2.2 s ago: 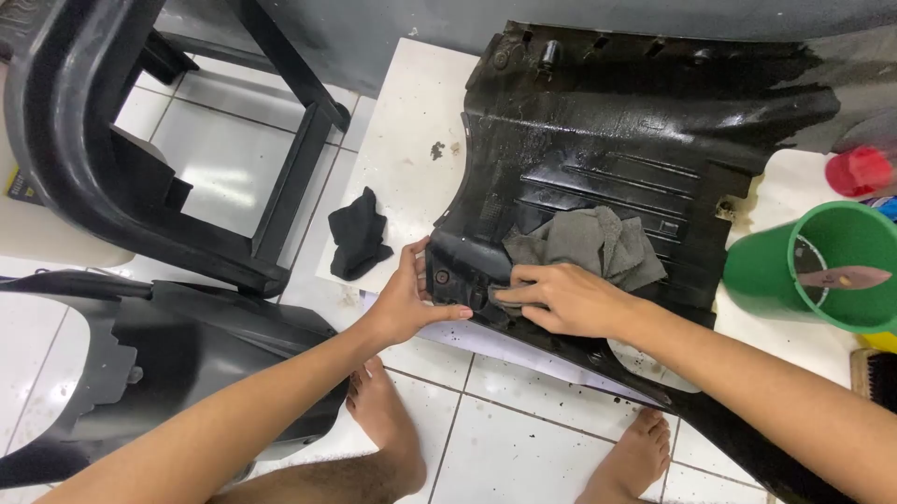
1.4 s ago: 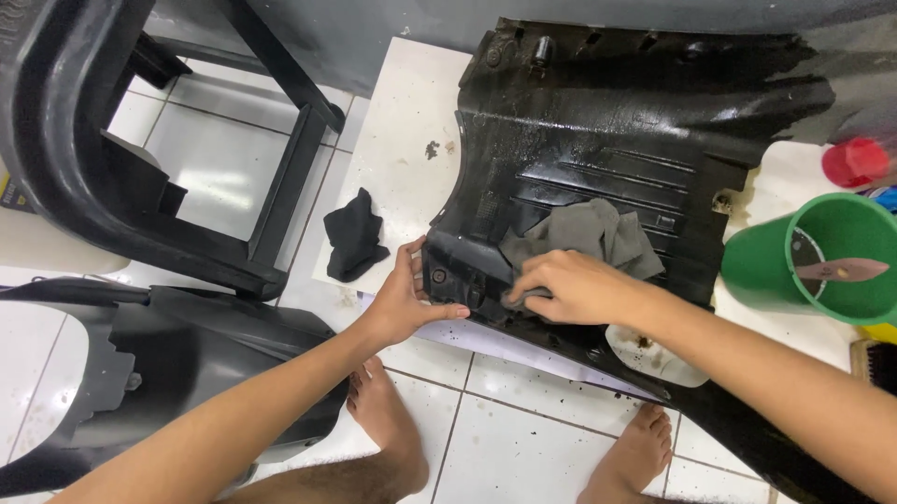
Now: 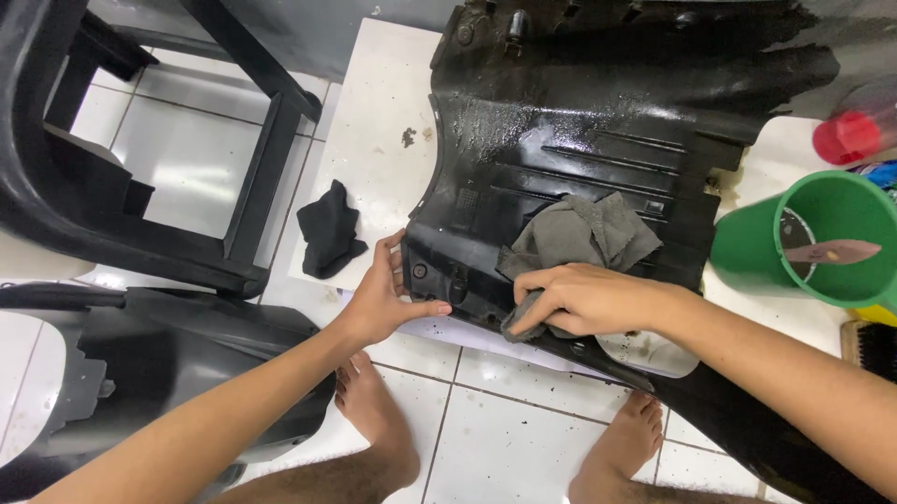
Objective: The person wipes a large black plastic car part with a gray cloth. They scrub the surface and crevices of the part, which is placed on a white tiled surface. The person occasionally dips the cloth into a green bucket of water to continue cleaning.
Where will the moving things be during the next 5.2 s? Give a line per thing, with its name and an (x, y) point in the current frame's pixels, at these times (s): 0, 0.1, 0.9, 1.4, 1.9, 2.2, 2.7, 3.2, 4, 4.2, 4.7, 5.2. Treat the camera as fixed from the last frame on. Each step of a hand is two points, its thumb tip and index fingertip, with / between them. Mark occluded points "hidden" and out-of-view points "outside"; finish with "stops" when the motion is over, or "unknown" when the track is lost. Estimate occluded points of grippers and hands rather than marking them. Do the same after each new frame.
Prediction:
gray cloth: (579, 244) (578, 244) (577, 240) (577, 239) (578, 245) (578, 247) (537, 249) (545, 244) (575, 238) (568, 238) (571, 236) (581, 240)
right hand: (546, 315)/(510, 336) (539, 321)/(503, 333) (504, 287)/(477, 312) (501, 293)/(482, 322) (540, 321)/(516, 332) (536, 321)/(509, 327) (533, 247)/(513, 201) (525, 288)/(514, 262) (521, 301)/(500, 286) (490, 296)/(465, 286) (488, 297)/(462, 300) (496, 307)/(472, 312)

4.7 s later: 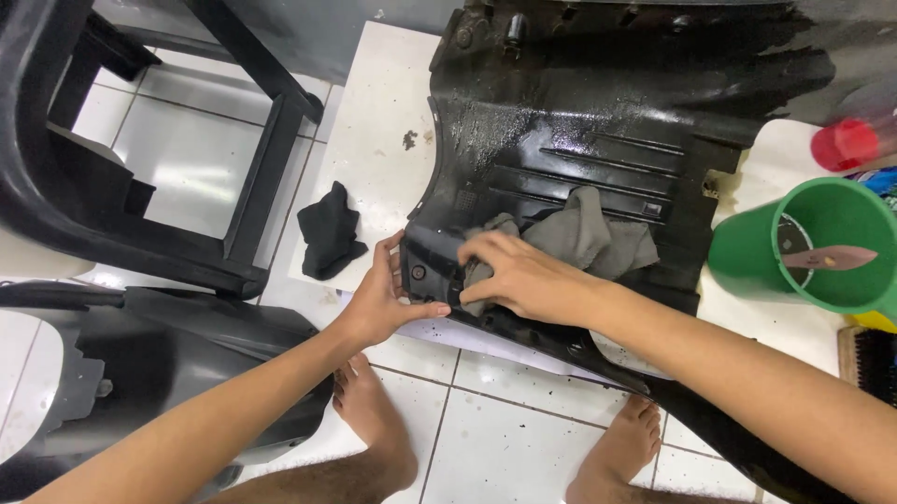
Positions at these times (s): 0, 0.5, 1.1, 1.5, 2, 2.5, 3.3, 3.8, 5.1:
gray cloth: (572, 239) (582, 243) (585, 254) (584, 254) (588, 256) (594, 267) (590, 257) stops
right hand: (489, 299)/(463, 302) (497, 310)/(472, 314) (535, 325)/(501, 333) (542, 325)/(516, 335) (562, 335)/(544, 334) (575, 355)/(555, 357) (552, 322)/(529, 337) (557, 327)/(537, 343) (509, 324)/(501, 321)

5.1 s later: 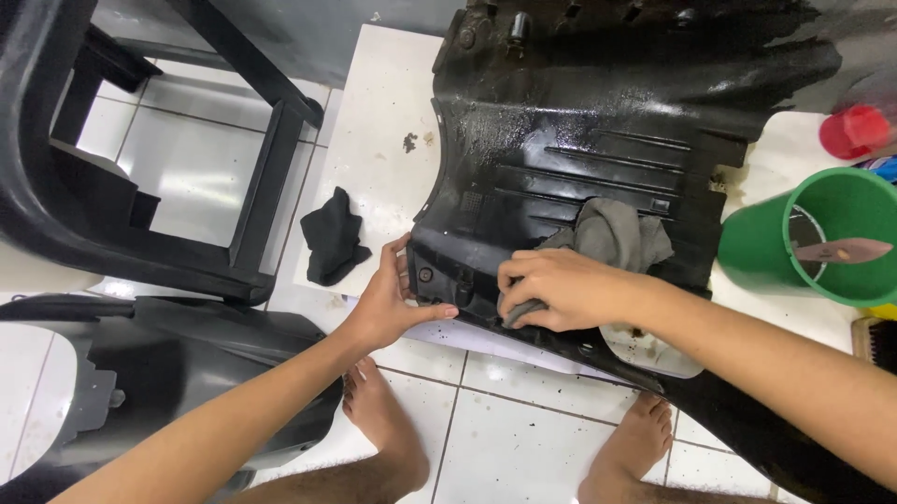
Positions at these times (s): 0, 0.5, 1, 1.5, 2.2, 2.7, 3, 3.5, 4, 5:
gray cloth: (600, 249) (601, 256) (603, 249) (604, 247) (617, 245) (609, 250) (601, 250) (600, 249) (589, 231) (550, 219)
left hand: (457, 315)/(409, 238) (454, 314)/(408, 237) (455, 314)/(408, 239) (455, 314)/(410, 239) (462, 302)/(414, 240) (469, 305)/(423, 204) (466, 301)/(434, 204) (457, 291)/(441, 207) (459, 289)/(437, 202) (454, 291)/(440, 210)
right hand: (515, 325)/(508, 321) (522, 333)/(517, 327) (507, 301)/(505, 299) (510, 294)/(511, 290) (528, 287)/(498, 247) (539, 281)/(506, 244) (528, 287)/(510, 244) (532, 267)/(498, 232) (515, 225)/(504, 189) (523, 190)/(518, 161)

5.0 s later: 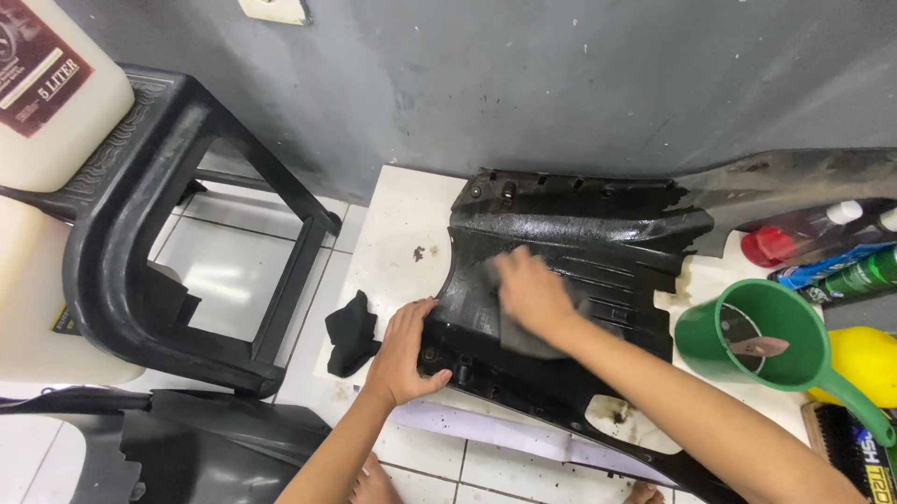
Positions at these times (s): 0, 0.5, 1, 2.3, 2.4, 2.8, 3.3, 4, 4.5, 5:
gray cloth: (530, 315) (539, 305) (551, 310) (514, 295) (526, 305) (515, 309) (500, 302) (494, 319) (507, 332) (495, 323)
left hand: (450, 378)/(438, 307) (451, 378)/(439, 307) (451, 377)/(439, 305) (452, 375)/(434, 321) (451, 374)/(432, 321) (451, 377)/(433, 322) stops
right hand: (507, 291)/(502, 267) (517, 277)/(516, 249) (491, 298)/(492, 273) (479, 289)/(466, 260) (467, 341)/(441, 298) (473, 327)/(448, 287) (473, 298)/(458, 265) (464, 319)/(451, 287) (471, 347)/(448, 320) (482, 314)/(464, 288)

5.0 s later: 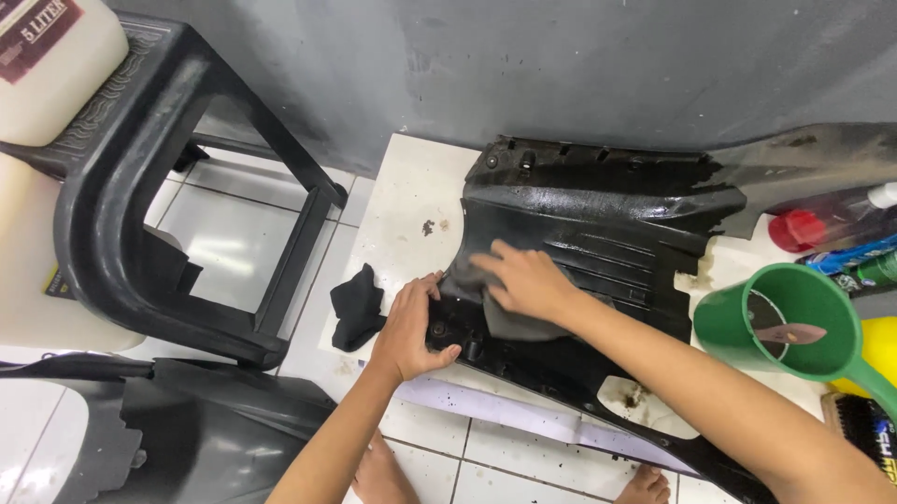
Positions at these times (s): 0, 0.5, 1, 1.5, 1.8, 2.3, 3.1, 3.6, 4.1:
gray cloth: (507, 301) (520, 306) (532, 323) (580, 304) (574, 335) (558, 332) (560, 317) (580, 299) (618, 294)
left hand: (462, 355)/(439, 305) (461, 355)/(440, 294) (461, 355)/(444, 279) (458, 355)/(446, 281) stops
right hand: (494, 292)/(475, 264) (476, 317)/(448, 291) (501, 331)/(474, 306) (575, 288)/(566, 255) (548, 335)/(526, 302) (584, 377)/(539, 294) (583, 354)/(551, 310) (628, 368)/(576, 296) (601, 278)/(633, 278)

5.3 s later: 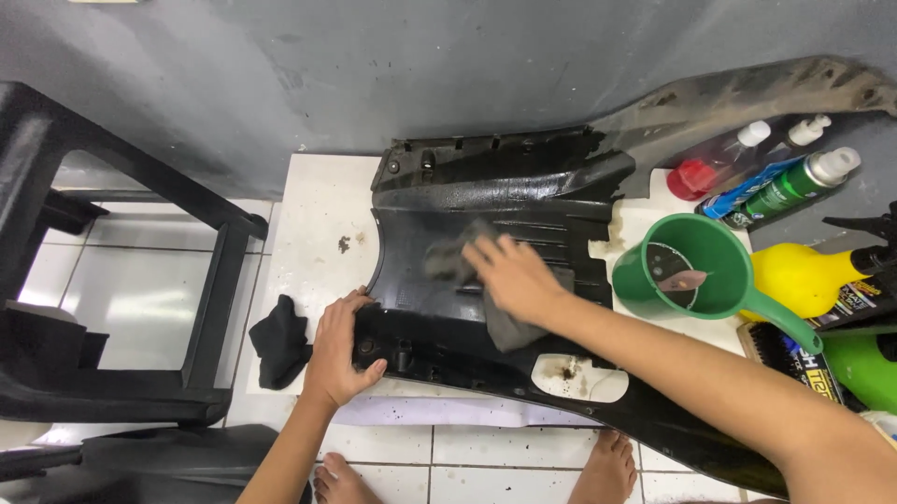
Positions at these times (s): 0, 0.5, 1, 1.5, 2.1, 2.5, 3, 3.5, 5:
gray cloth: (502, 287) (506, 263) (496, 258) (493, 236) (483, 223) (476, 225) (477, 236) (490, 257) (458, 256)
left hand: (389, 365)/(374, 303) (389, 364)/(374, 303) (390, 360)/(375, 320) (387, 358)/(369, 331) stops
right hand: (483, 276)/(465, 247) (495, 236)/(485, 211) (469, 236)/(463, 208) (482, 197)/(483, 165) (460, 191)/(461, 174) (457, 190)/(451, 164) (465, 196)/(455, 168) (478, 209)/(483, 183) (434, 185)/(411, 155)

